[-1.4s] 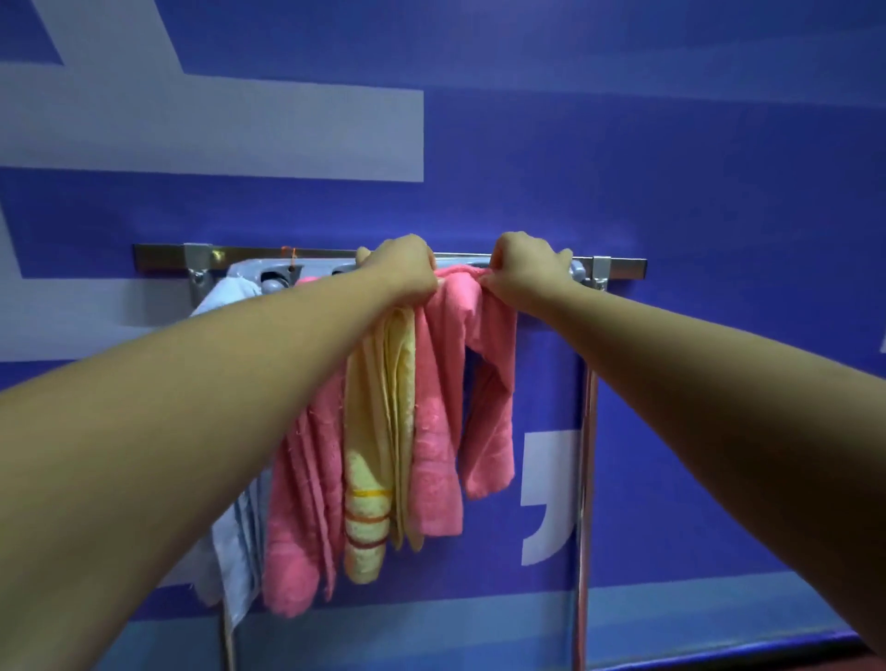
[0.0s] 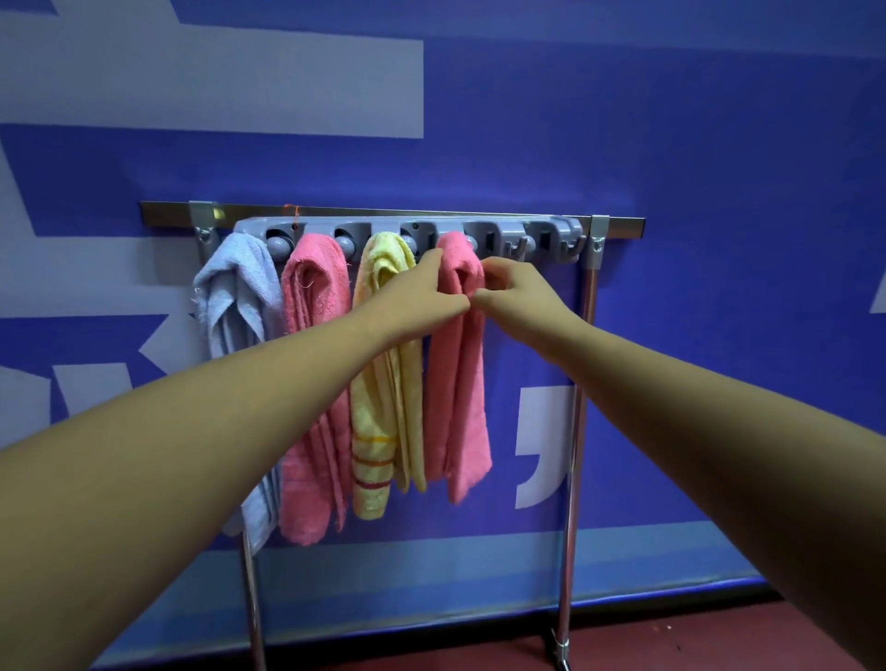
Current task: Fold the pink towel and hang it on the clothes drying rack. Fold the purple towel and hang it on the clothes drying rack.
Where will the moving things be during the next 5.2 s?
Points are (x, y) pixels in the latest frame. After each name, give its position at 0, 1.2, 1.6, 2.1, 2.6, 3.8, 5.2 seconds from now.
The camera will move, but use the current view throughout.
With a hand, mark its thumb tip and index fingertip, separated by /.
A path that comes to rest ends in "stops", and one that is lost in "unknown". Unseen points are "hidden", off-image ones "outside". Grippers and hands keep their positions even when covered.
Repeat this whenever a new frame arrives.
pink towel: (457, 367) (423, 612) stops
left hand: (468, 301)/(461, 278) outside outside outside outside outside outside
right hand: (477, 300)/(464, 295) outside outside outside outside outside outside

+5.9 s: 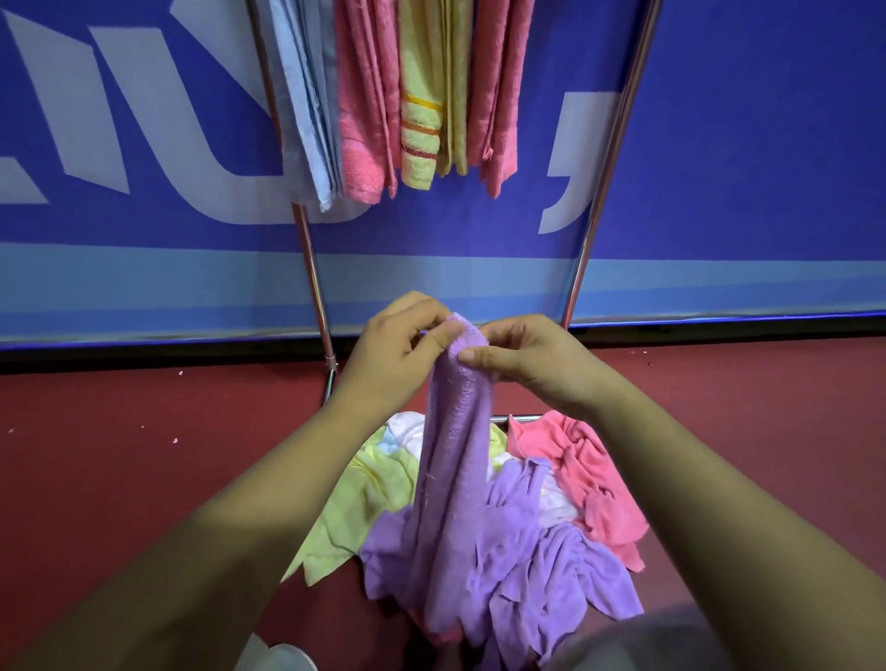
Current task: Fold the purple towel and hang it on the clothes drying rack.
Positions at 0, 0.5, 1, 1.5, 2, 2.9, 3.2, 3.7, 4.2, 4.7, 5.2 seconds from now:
purple towel: (450, 470) (424, 413) (433, 412) (430, 415) (443, 435) (428, 425) (423, 410) (437, 213) (495, 212) (575, 213) (638, 203)
left hand: (454, 321)/(451, 335) (346, 258)/(348, 291) (325, 271)/(328, 300) (375, 300)/(378, 285) (480, 386)/(459, 341) (405, 320)/(410, 325) (378, 293)/(385, 291) outside outside outside outside
right hand: (461, 356)/(459, 367) (499, 404)/(527, 401) (536, 376)/(568, 374) (509, 330)/(514, 322) (495, 341)/(483, 324) (487, 398)/(522, 399) (500, 325)/(513, 337) outside outside outside outside

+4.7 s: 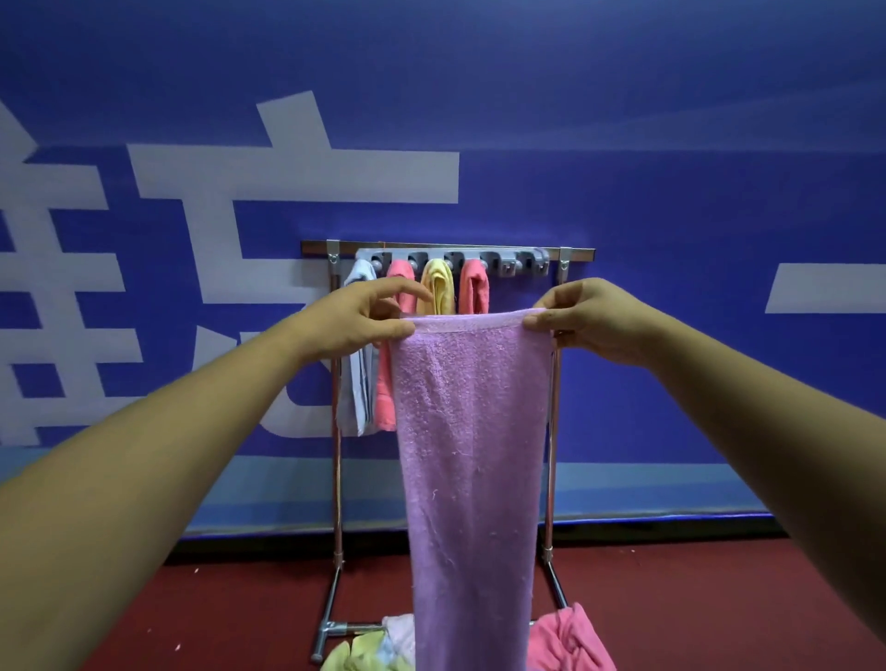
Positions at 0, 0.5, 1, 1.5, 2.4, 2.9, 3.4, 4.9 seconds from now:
purple towel: (471, 477) (490, 475) (469, 481) (433, 481) (455, 484) (454, 487) (470, 487) (451, 492)
left hand: (417, 325)/(431, 306) (433, 387)/(462, 374) (477, 366)/(472, 368) (462, 311)/(455, 315) (450, 334)/(440, 344) (454, 325)/(451, 330) (461, 314)/(454, 312) (454, 414)/(461, 399)
right hand: (526, 322)/(532, 324) (525, 331)/(529, 327) (502, 328)/(501, 326) (474, 320)/(459, 317) (476, 330)/(485, 331) (482, 327)/(499, 326) (482, 321)/(476, 309) (558, 378)/(570, 379)

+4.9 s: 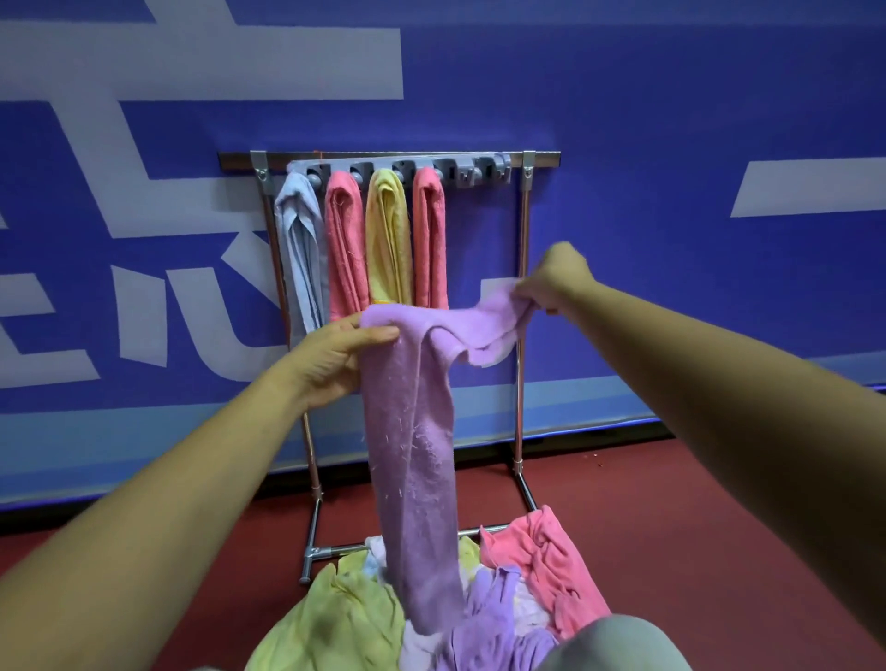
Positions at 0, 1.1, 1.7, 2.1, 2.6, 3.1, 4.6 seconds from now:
purple towel: (413, 422) (430, 350) (427, 337) (434, 341) (436, 368) (426, 373) (395, 453)
left hand: (405, 339)/(416, 323) (403, 310)/(416, 302) (418, 321)/(423, 333) (434, 335)/(423, 329) (428, 346)/(441, 351) (396, 310)/(412, 312) (417, 360)/(421, 332)
right hand: (523, 295)/(535, 294) (489, 305)/(489, 291) (459, 305)/(463, 302) (469, 321)/(473, 323) (474, 290)/(484, 293) (491, 401)/(488, 394) (430, 300)/(418, 308)

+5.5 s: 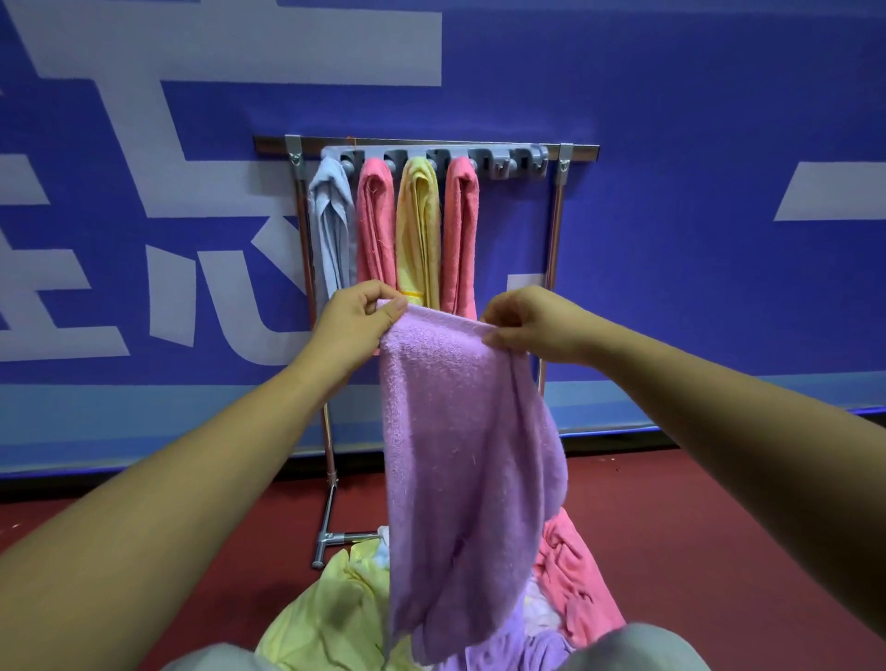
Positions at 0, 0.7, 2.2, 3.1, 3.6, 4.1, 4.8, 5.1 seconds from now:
purple towel: (464, 463) (435, 460) (444, 425) (462, 406) (464, 413) (484, 417) (434, 410) (432, 417)
left hand: (404, 299)/(408, 308) (358, 323)/(373, 318) (386, 259)/(394, 267) (400, 238)/(406, 237) (406, 246)/(415, 249) (426, 275)/(450, 273) (463, 229)/(460, 238) (456, 229)/(451, 237)
right hand: (491, 339)/(495, 341) (533, 325)/(517, 322) (507, 273)/(515, 274) (534, 243)/(535, 247) (535, 241)/(535, 233) (529, 243)/(530, 244) (484, 245)/(471, 240) (459, 244)/(458, 251)

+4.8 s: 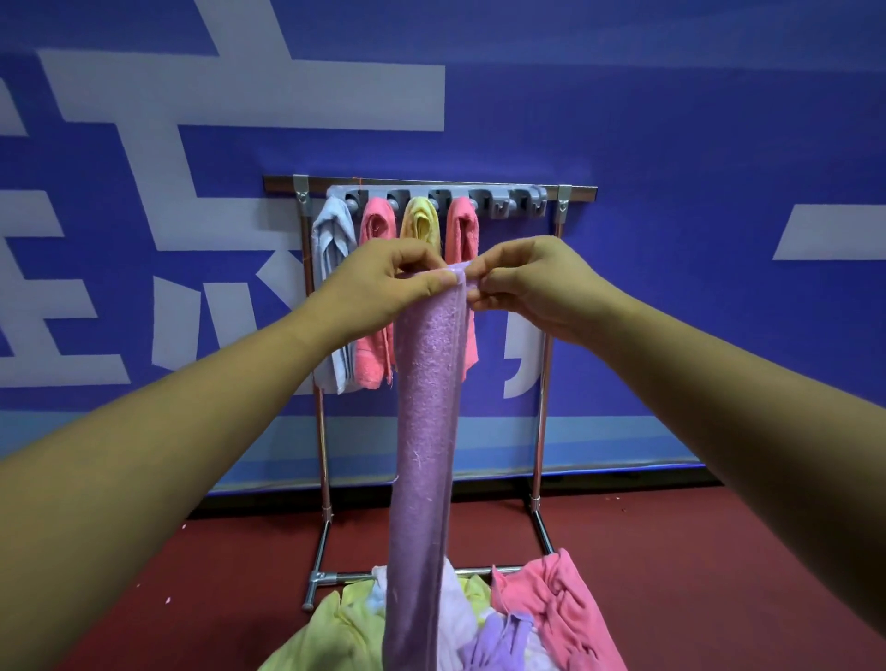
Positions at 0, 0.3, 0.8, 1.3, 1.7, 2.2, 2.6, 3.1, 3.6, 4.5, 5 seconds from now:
purple towel: (425, 457) (423, 464) (454, 467) (443, 450) (433, 457) (440, 473) (449, 469) (383, 409) (403, 441) (482, 320) (520, 259)
left hand: (457, 276)/(454, 283) (450, 275)/(446, 281) (431, 298)/(429, 309) (441, 276)/(441, 271) (445, 289)/(437, 288) (424, 387)/(432, 365) (447, 487)/(445, 478) (376, 383)/(391, 371) (428, 363)/(449, 361) (473, 297)/(493, 296) (511, 243)/(505, 242)
right hand: (478, 289)/(466, 285) (453, 289)/(453, 295) (473, 293)/(487, 302) (483, 278)/(468, 267) (450, 298)/(446, 292) (452, 288)/(455, 290) (456, 260)/(456, 263) (542, 341)/(547, 346) (444, 345)/(425, 351) (515, 292)/(523, 298) (543, 229)/(548, 238)

